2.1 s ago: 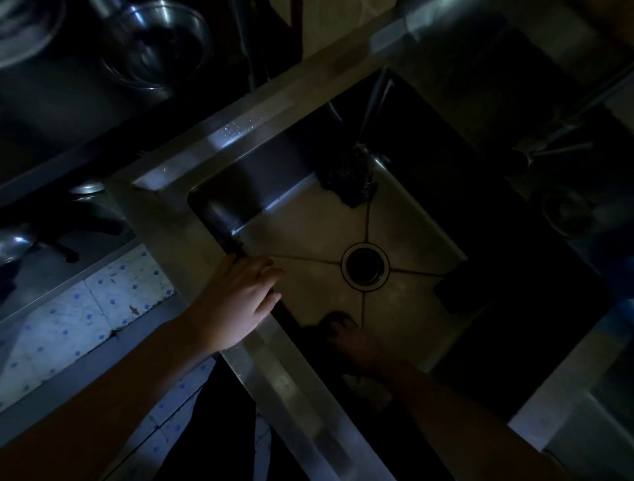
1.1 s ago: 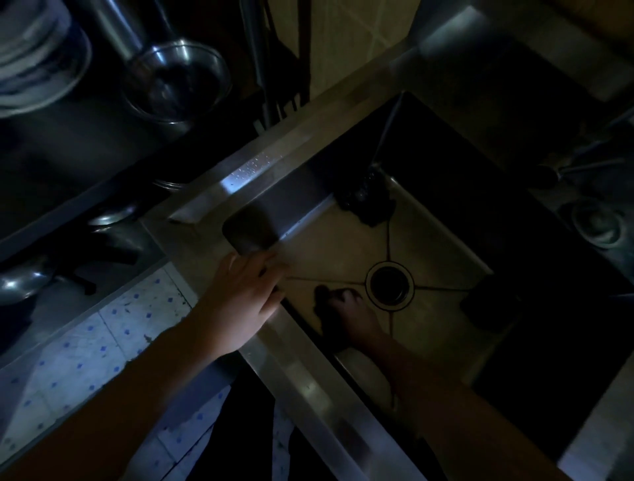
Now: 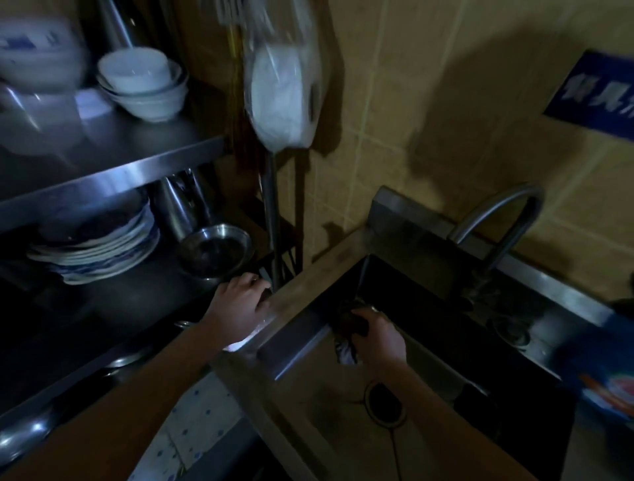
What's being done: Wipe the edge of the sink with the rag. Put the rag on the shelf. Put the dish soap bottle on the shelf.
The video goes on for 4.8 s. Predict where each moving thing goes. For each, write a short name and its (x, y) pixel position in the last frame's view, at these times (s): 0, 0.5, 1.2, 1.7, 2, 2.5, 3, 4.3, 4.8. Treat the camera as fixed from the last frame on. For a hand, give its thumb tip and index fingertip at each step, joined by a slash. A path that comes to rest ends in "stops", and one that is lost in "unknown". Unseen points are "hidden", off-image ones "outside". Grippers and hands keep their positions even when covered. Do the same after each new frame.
gray rag: (348, 332) (339, 261) (252, 161) (185, 134) (178, 138) (174, 131) (180, 127) (180, 127) hidden
left hand: (270, 299)/(271, 280) (230, 224)/(231, 202) (125, 155)/(126, 138) (95, 132)/(98, 116) (97, 130)/(103, 117) (98, 134)/(103, 119) (159, 149)/(167, 134) (510, 192)/(521, 159) (597, 269)/(612, 238)
right hand: (356, 333)/(352, 310) (340, 252)/(329, 239) (243, 147)/(231, 137) (169, 117)/(165, 105) (160, 120)/(158, 110) (168, 115)/(170, 99) (235, 134)/(232, 116) (625, 253)/(607, 235) outside

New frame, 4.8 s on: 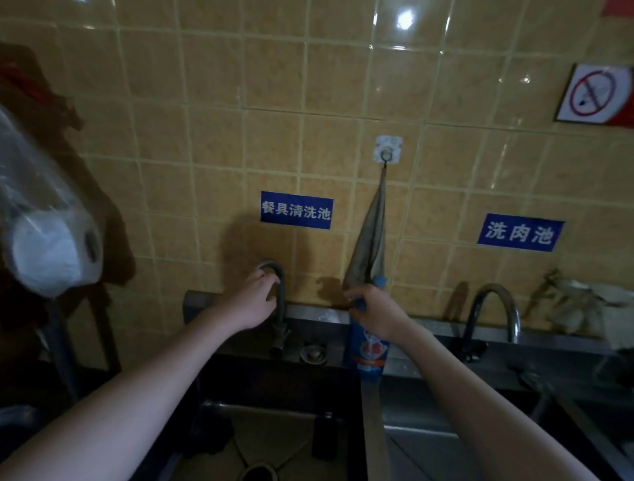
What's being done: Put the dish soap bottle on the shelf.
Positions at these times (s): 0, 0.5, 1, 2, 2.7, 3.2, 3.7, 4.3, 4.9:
blue dish soap pump bottle: (368, 339) (368, 339) (368, 339) (373, 330) (374, 336) (381, 364) (373, 427) (292, 447) (76, 471)
left hand: (278, 292)/(282, 276) (291, 307)/(295, 293) (315, 326)/(319, 314) (369, 334)/(358, 310) (377, 345)/(367, 316) (386, 374)/(373, 341) (370, 444)/(357, 392) (285, 478)/(274, 407) outside/(51, 416)
right hand: (351, 309)/(342, 293) (369, 342)/(366, 324) (397, 361)/(399, 338) (377, 358)/(385, 331) (373, 363)/(379, 338) (374, 395)/(384, 366) (364, 472)/(377, 420) outside/(309, 422) outside/(118, 428)

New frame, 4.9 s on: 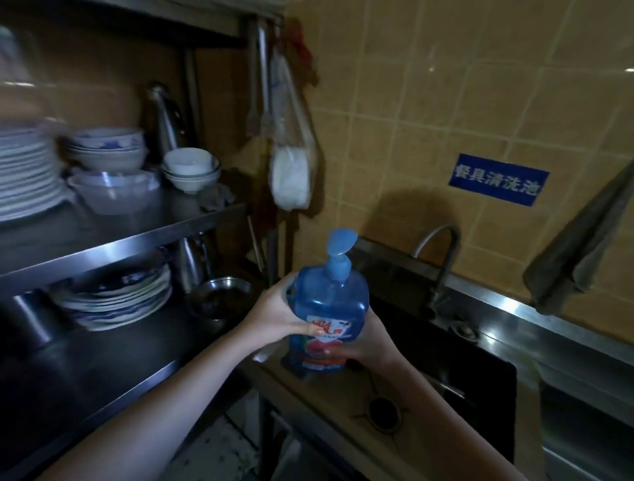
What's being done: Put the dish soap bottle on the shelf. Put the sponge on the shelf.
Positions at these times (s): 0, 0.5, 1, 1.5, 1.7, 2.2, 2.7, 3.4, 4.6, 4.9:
blue dish soap pump bottle: (328, 314) (227, 257) (156, 184) (120, 151) (118, 163) (111, 174) (110, 176) (127, 192) (127, 192) hidden
left hand: (325, 333)/(312, 277) (224, 271)/(202, 218) (158, 191)/(120, 140) (122, 155)/(82, 112) (116, 163)/(76, 124) (110, 171)/(73, 142) (108, 171)/(75, 141) (137, 253)/(120, 226) (327, 220)/(328, 207) (337, 225)/(339, 212)
right hand: (320, 352)/(337, 305) (233, 298)/(237, 250) (167, 221)/(164, 184) (135, 182)/(132, 150) (130, 189)/(126, 157) (127, 197)/(118, 171) (136, 202)/(141, 172) (206, 247)/(207, 219) (414, 273)/(414, 256) (415, 261)/(413, 254)

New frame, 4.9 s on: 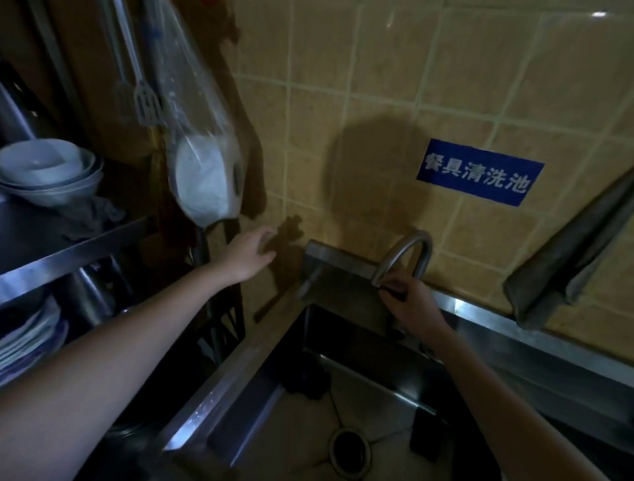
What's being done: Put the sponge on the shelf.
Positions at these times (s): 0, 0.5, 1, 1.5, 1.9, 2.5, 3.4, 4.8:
dark rectangular sponge: (428, 434) (428, 434) (428, 434) (428, 434) (428, 434) (428, 434) (426, 432) (395, 406)
dark steel wool scrubber: (307, 377) (307, 377) (307, 377) (307, 377) (307, 377) (315, 383) (331, 390) (324, 388)
left hand: (272, 252)/(275, 231) (286, 299)/(289, 282) (305, 347)/(309, 332) (317, 367)/(319, 354) (316, 384)/(323, 367) (309, 392)/(329, 369) (332, 398)/(342, 371) (332, 396)/(342, 363)
right hand: (380, 295)/(377, 288) (392, 354)/(392, 337) (412, 410)/(414, 388) (420, 428)/(422, 407) (411, 432)/(413, 415) (402, 438)/(401, 422) (417, 433)/(425, 424) (386, 421)/(400, 399)

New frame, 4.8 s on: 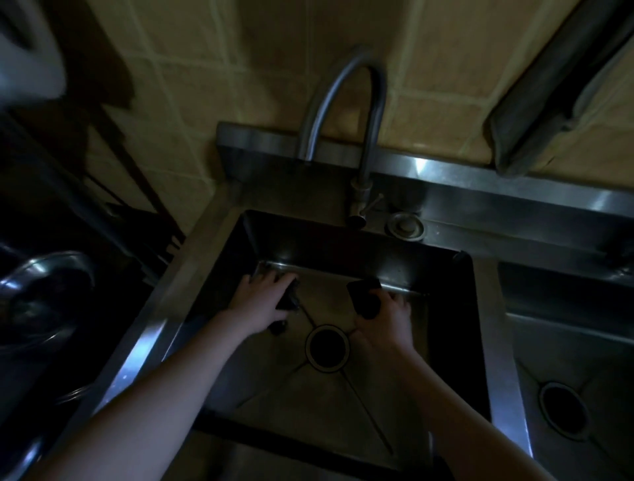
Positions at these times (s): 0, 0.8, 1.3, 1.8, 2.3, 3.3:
dark rectangular sponge: (366, 297) (272, 273) (4, 316) outside hidden hidden
dark steel wool scrubber: (281, 303) (123, 327) outside hidden hidden hidden
left hand: (290, 311)/(296, 271) (135, 336)/(126, 275) outside unknown
right hand: (357, 317)/(370, 291) (250, 313)/(258, 263) outside outside unknown

